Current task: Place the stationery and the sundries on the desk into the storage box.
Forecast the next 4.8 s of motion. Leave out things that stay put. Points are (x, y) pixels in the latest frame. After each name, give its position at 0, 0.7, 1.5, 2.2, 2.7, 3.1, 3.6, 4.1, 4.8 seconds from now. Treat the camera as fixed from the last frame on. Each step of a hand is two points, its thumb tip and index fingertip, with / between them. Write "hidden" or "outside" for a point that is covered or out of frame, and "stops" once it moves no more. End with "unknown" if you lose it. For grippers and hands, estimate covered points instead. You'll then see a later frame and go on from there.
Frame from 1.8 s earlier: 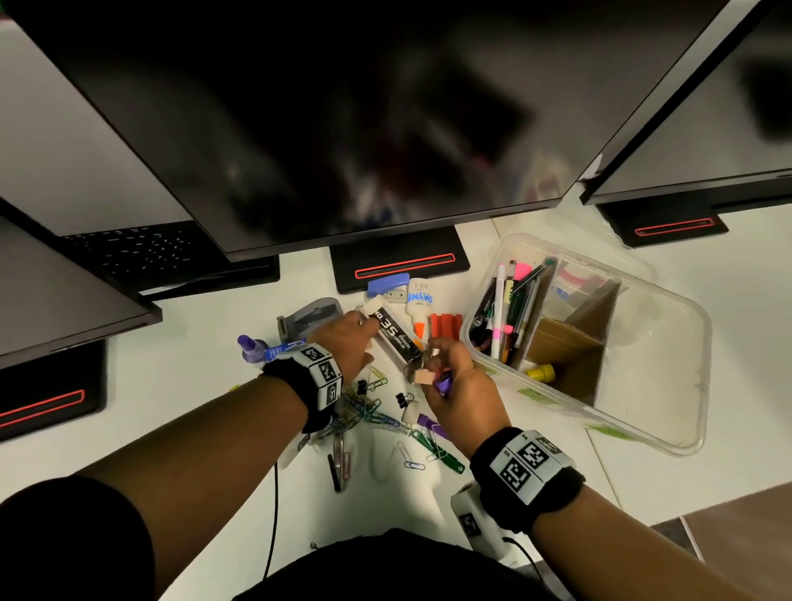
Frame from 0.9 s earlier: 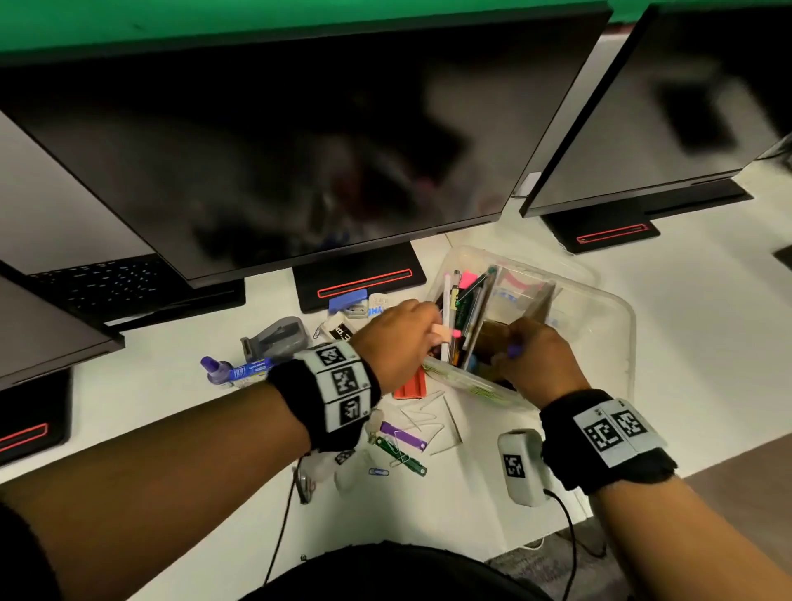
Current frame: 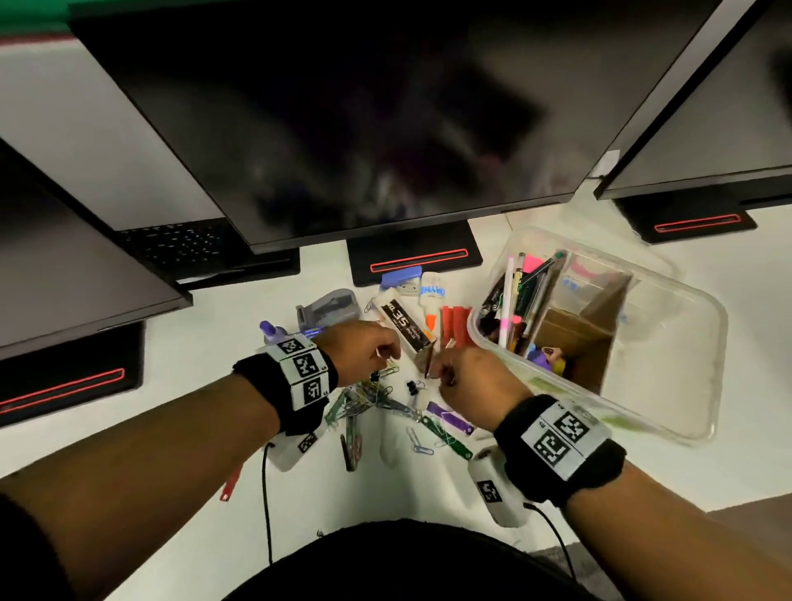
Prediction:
gray hole punch: (329, 309) (329, 309) (329, 309) (329, 309) (329, 309) (329, 309) (329, 309) (350, 308) (422, 284)
red-orange stapler: (455, 328) (455, 328) (424, 342) (401, 356) (401, 356) (401, 356) (401, 347) (407, 354) (408, 376)
dark purple paper fastener strip: hidden hidden (229, 397) (302, 410) hidden hidden hidden hidden hidden
yellow paper fastener strip: hidden (198, 410) (277, 404) (314, 414) (320, 412) stops
pile of colored paper clips: (374, 400) (340, 391) (359, 398) stops
left hand: (384, 359)/(397, 355) (268, 415)/(284, 412) (292, 434)/(274, 382) (292, 399)/(309, 397) (317, 397)/(331, 380) (313, 399)/(331, 382) (330, 374)/(347, 359) (347, 321)/(341, 290) (435, 275)/(410, 262)
right hand: (450, 382)/(429, 376) (381, 404)/(378, 406) (413, 398)/(408, 388) (495, 304)/(488, 298) (560, 351)/(545, 323) (489, 348)/(479, 339) (381, 387)/(395, 346) (397, 389)/(405, 352) (405, 318)/(423, 294)

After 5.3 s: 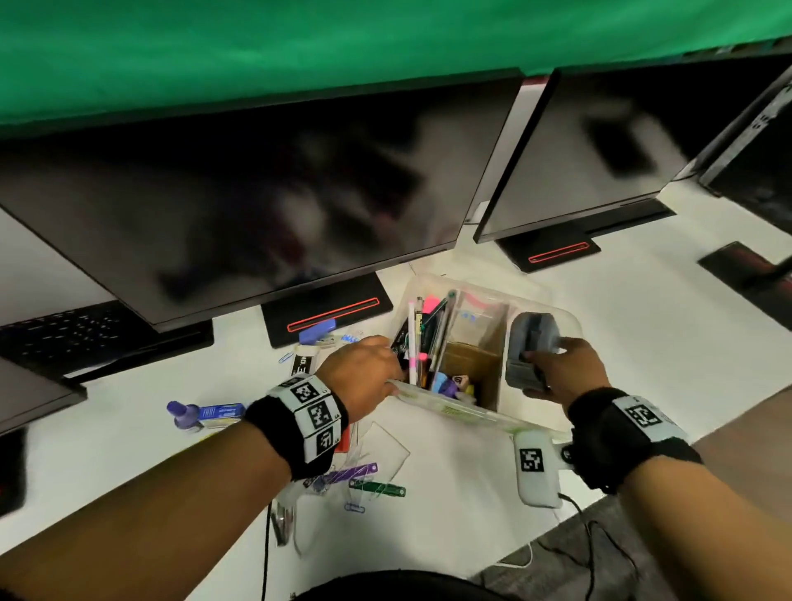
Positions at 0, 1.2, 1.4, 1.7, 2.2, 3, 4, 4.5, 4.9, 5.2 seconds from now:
gray hole punch: (531, 349) (510, 375) stops
black and white staple box: (303, 362) (303, 362) (303, 362) (299, 383) (299, 404) hidden (324, 369) (363, 342) (516, 306) (534, 319)
red-orange stapler: (345, 439) (345, 439) (345, 439) (345, 439) (345, 439) (345, 439) (345, 439) (345, 439) (341, 416) (353, 412)
left hand: (404, 381)/(410, 369) (328, 399)/(352, 391) (258, 409)/(273, 400) (210, 424)/(236, 399) (246, 412)/(263, 393) (252, 426)/(264, 413) (308, 378)/(300, 353) (343, 340)/(345, 319) (340, 403)/(345, 384) (359, 423)/(347, 377)
right hand: (526, 356)/(538, 347) (427, 342)/(419, 321) (322, 396)/(316, 395) (311, 409)/(300, 370) (311, 389)/(294, 372) (280, 376)/(284, 375) (334, 401)/(336, 351) (347, 367)/(363, 314) (508, 290)/(531, 277) (534, 295)/(555, 282)

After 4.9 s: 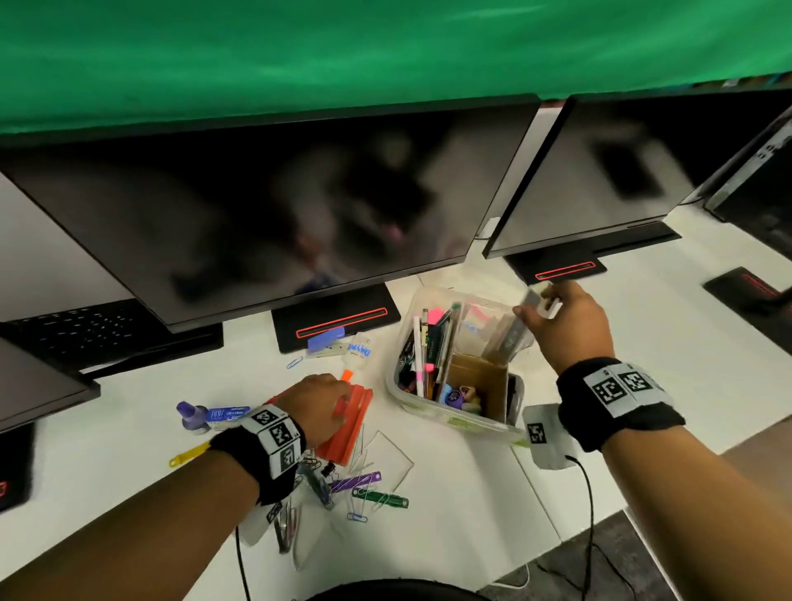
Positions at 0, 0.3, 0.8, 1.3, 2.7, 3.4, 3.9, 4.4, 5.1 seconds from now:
black and white staple box: (525, 322) (541, 335) (518, 348) (517, 350) (520, 343) stops
red-orange stapler: (346, 424) (358, 420) (353, 385) (392, 348) (542, 364) stops
white glue bottle with orange cap: (355, 354) (355, 354) (355, 354) (355, 354) (355, 354) (353, 350) (357, 352) (355, 333) (548, 394)
small purple bottle: (192, 416) (192, 416) (192, 416) (192, 416) (192, 416) (197, 420) (183, 412) (302, 356) (532, 389)
left hand: (347, 411)/(352, 392) (365, 432)/(354, 385) (358, 409)/(348, 349) (399, 374)/(374, 298) (367, 388)/(383, 374) (186, 419)/(199, 398) (169, 404)/(183, 391) (288, 343)/(301, 335) (524, 373)/(533, 367)
right hand: (518, 306)/(541, 294) (543, 312)/(564, 300) (511, 339)/(526, 346) (530, 328)/(532, 316) (520, 334)/(542, 327) (332, 383)/(336, 371) (338, 381)/(338, 378) (367, 326)/(357, 322) (559, 379)/(543, 378)

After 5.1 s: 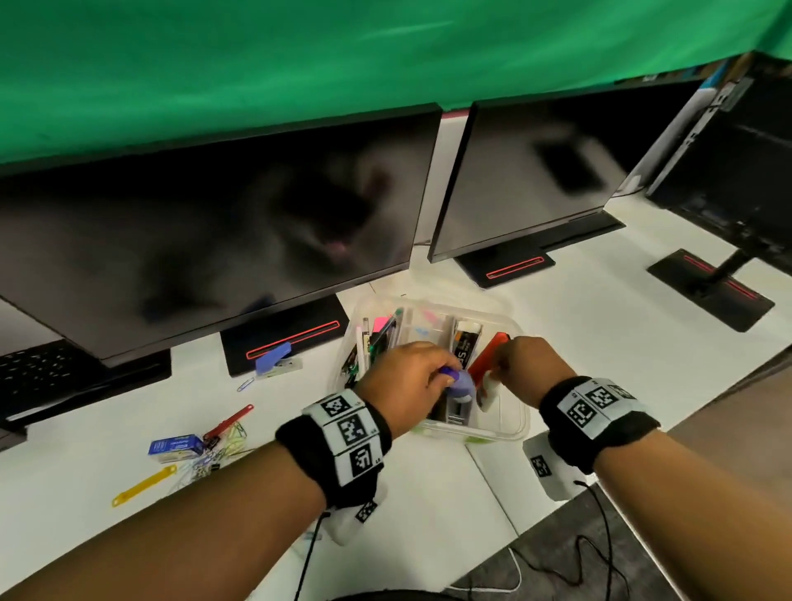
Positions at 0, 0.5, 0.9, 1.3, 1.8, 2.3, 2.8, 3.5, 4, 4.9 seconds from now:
small purple bottle: (459, 384) (489, 421) stops
blue mini stapler: (276, 361) (276, 361) (276, 361) (276, 361) (276, 361) (276, 361) (267, 367) (341, 336) (474, 361) hidden
small blue staple box: (176, 447) (176, 447) (176, 447) (176, 447) (176, 449) (180, 447) (190, 453) (273, 411) (323, 434) (408, 390)
left hand: (449, 370)/(460, 363) (488, 413)/(493, 407) (485, 402)/(493, 401) (372, 358)/(385, 357) (145, 472)/(157, 459) (144, 464)/(163, 426) (161, 469)/(178, 440) (260, 409)/(280, 370) (323, 425)/(350, 382) (403, 396)/(399, 371)
right hand: (496, 372)/(483, 374) (488, 376)/(495, 359) (485, 373)/(483, 367) (476, 366)/(465, 364) (278, 438)/(266, 434) (260, 383)/(244, 353) (271, 375)/(267, 348) (333, 343)/(339, 341) (471, 350)/(488, 375) (420, 398)/(421, 388)

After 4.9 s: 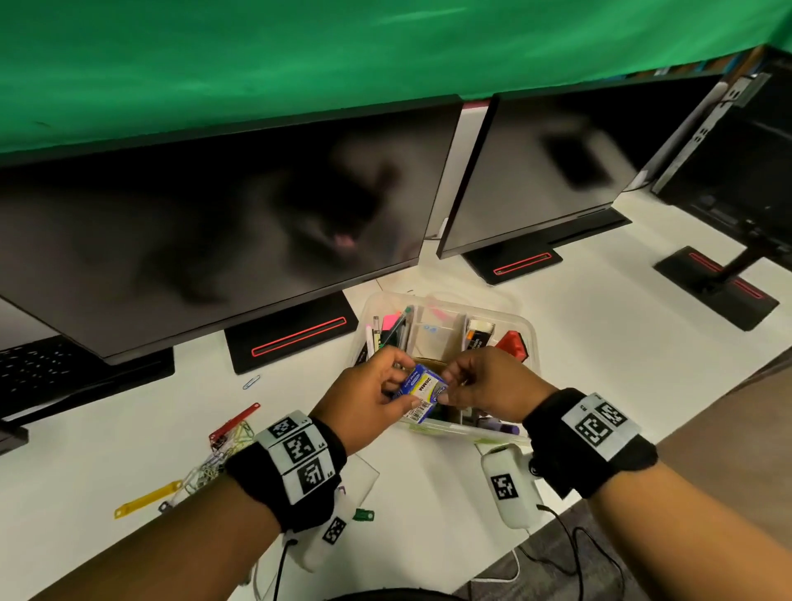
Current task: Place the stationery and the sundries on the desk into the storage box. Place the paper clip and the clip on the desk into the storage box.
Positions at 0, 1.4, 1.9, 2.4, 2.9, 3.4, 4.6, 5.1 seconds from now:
purple paper fastener strip: (324, 497) (324, 497) (306, 481) stops
yellow paper fastener strip: (147, 498) (163, 491) (185, 466) (209, 440) stops
red paper fastener strip: (234, 421) (234, 421) (237, 418) (271, 425) (286, 456) (282, 407) hidden hidden
pile of colored paper clips: (208, 471) (208, 471) (202, 506) (233, 503) stops
left hand: (420, 399)/(417, 374) (173, 490)/(177, 444) (213, 448)/(217, 426) (253, 466)/(266, 419) (264, 448)/(275, 443) (264, 411)/(276, 406) (426, 308)/(436, 300) (305, 365)/(320, 354)
right hand: (437, 400)/(436, 391) (344, 539)/(335, 448) (313, 479)/(301, 442) (313, 482)/(290, 425) (327, 446)/(321, 446) (318, 431)/(313, 438) (448, 324)/(447, 315) (387, 361)/(373, 360)

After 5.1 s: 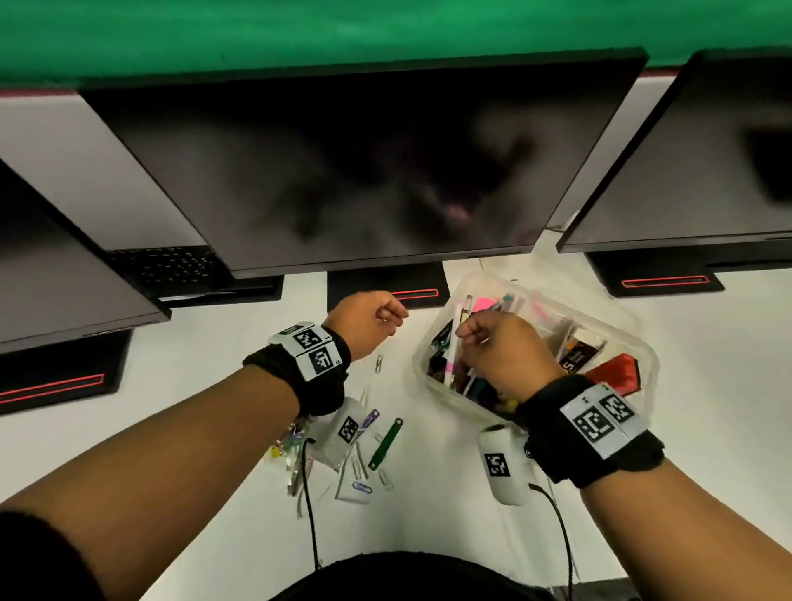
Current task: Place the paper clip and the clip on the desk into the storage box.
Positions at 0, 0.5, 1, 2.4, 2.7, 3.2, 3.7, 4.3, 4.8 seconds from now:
green paper fastener strip: (386, 442) (377, 441) (322, 443) hidden (383, 457) stops
purple paper fastener strip: (366, 421) (366, 421) (322, 404) hidden hidden hidden hidden (324, 409) (324, 409)
yellow paper fastener strip: (271, 434) (271, 434) (255, 444) hidden hidden hidden hidden hidden hidden
pile of colored paper clips: (293, 444) (293, 444) (271, 399) hidden hidden hidden hidden (319, 407) (319, 407)
bunch of white sticks and clips: hidden hidden (324, 382) (474, 303) (528, 305) (529, 338) hidden hidden hidden
left hand: (388, 324)/(405, 318) (269, 415)/(267, 358) (290, 397)/(290, 366) (459, 297)/(463, 291) (521, 289)/(523, 282) (527, 320)/(535, 307) (462, 311)/(490, 308) (276, 481)/(286, 456) (228, 448)/(249, 444)
right hand: (470, 344)/(456, 338) (353, 471)/(393, 406) (313, 421)/(335, 374) (490, 319)/(482, 314) (535, 320)/(533, 316) (550, 338)/(532, 324) (513, 313)/(505, 310) (351, 480)/(344, 446) (264, 553)/(225, 582)

